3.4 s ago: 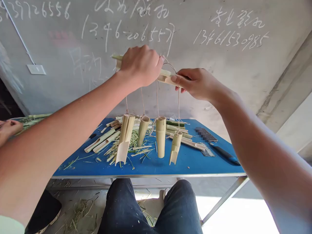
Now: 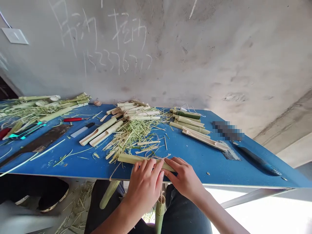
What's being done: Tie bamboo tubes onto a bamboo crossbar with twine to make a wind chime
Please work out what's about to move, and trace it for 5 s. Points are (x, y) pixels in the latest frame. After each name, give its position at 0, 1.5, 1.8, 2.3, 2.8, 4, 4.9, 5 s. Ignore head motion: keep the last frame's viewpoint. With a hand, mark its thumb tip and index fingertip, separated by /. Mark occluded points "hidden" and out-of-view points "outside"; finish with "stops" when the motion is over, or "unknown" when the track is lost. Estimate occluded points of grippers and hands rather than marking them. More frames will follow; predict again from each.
bamboo wind chime (crossbar with tubes on twine): (145, 162) (149, 168) (149, 168) (150, 168) (148, 168) stops
left hand: (159, 169)/(163, 160) (168, 166)/(170, 168) (162, 168)/(170, 176) (167, 171)/(164, 177) (167, 169)/(163, 172) (159, 165)/(166, 170) (160, 168)/(163, 171) (160, 167)/(162, 172)
right hand: (162, 169)/(159, 162) (190, 167)/(197, 180) (177, 201)/(178, 213) (179, 169)/(173, 170) (170, 164)/(174, 163) (169, 171)/(166, 161) (165, 171)/(166, 170) (167, 169)/(166, 170)

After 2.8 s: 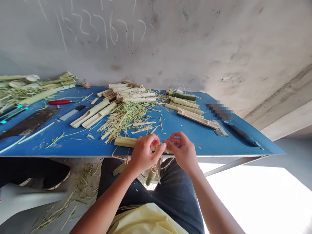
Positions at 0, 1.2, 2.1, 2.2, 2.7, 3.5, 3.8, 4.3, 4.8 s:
left hand: (163, 144)/(159, 147) (155, 141)/(162, 145) (156, 144)/(159, 146) (156, 143)/(158, 147) (149, 138)/(150, 142) (129, 142)/(126, 150) (131, 146)/(127, 154) (133, 144)/(130, 151) (132, 139)/(130, 148)
right hand: (165, 140)/(169, 139) (165, 145)/(162, 138) (161, 146)/(161, 145) (163, 144)/(162, 146) (166, 142)/(163, 145) (166, 145)/(162, 144) (163, 149)/(162, 148) (160, 145)/(161, 145) (163, 144)/(162, 145)

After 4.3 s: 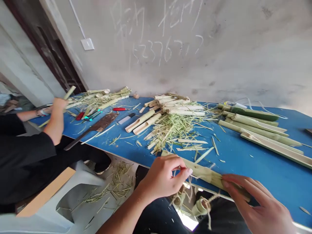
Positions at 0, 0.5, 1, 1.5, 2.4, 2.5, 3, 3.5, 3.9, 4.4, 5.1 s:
bamboo wind chime (crossbar with tubes on twine): (202, 174) (202, 173) (201, 172) (199, 171) (214, 179) (213, 179) (207, 177) (205, 178) (200, 176) (204, 179) (200, 175)
left hand: (187, 170)/(181, 177) (186, 163)/(181, 172) (179, 156)/(171, 162) (184, 151)/(174, 157) (283, 146)/(259, 153) (272, 139)/(253, 148) (255, 151)/(238, 159) (278, 149)/(253, 157) (274, 152)/(248, 159) (291, 129)/(267, 144) (189, 168)/(190, 163)
right hand: (222, 181)/(220, 180) (226, 182)/(222, 181) (228, 186)/(223, 181) (226, 184)/(222, 181) (229, 181)/(227, 181) (228, 182)/(226, 182) (226, 187)/(226, 185) (221, 185)/(221, 183) (224, 185)/(223, 185) (224, 184)/(220, 184) (224, 184)/(221, 182)

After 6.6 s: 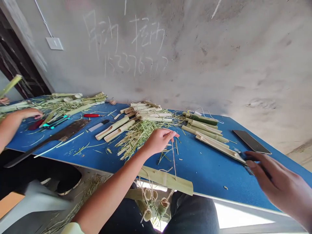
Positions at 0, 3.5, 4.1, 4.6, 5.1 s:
bamboo wind chime (crossbar with tubes on twine): (163, 179) (152, 173) (155, 174) (158, 180) (137, 178)
blue and black utility knife: (263, 170) (186, 177) (186, 183) (191, 193) (204, 119)
left hand: (177, 132)/(179, 138) (138, 110)/(135, 107) (146, 177)/(147, 162) (145, 184)/(140, 170) (115, 189)/(113, 162)
right hand: (237, 169)/(229, 160) (178, 178)/(177, 172) (180, 184)/(180, 176) (179, 193)/(180, 181) unknown

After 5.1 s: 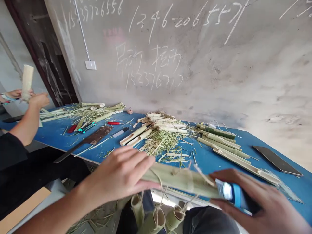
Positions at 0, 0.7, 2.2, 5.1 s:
bamboo wind chime (crossbar with tubes on twine): (178, 179) (197, 41) (180, 77) (164, 116)
blue and black utility knife: (227, 142) (242, 36) (196, 74) (238, 185)
long split bamboo piece: (245, 165) (245, 165) (245, 165) (230, 163)
left hand: (162, 186)/(153, 165) (177, 50)/(171, 43) (172, 82)/(168, 80) unknown

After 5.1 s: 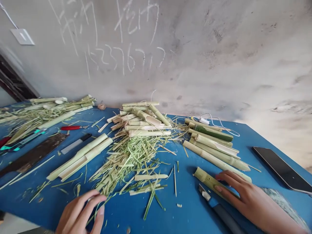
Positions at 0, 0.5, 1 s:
long split bamboo piece: (223, 190) (236, 214) (236, 214)
right hand: (216, 185)/(211, 179) outside outside/(163, 217)

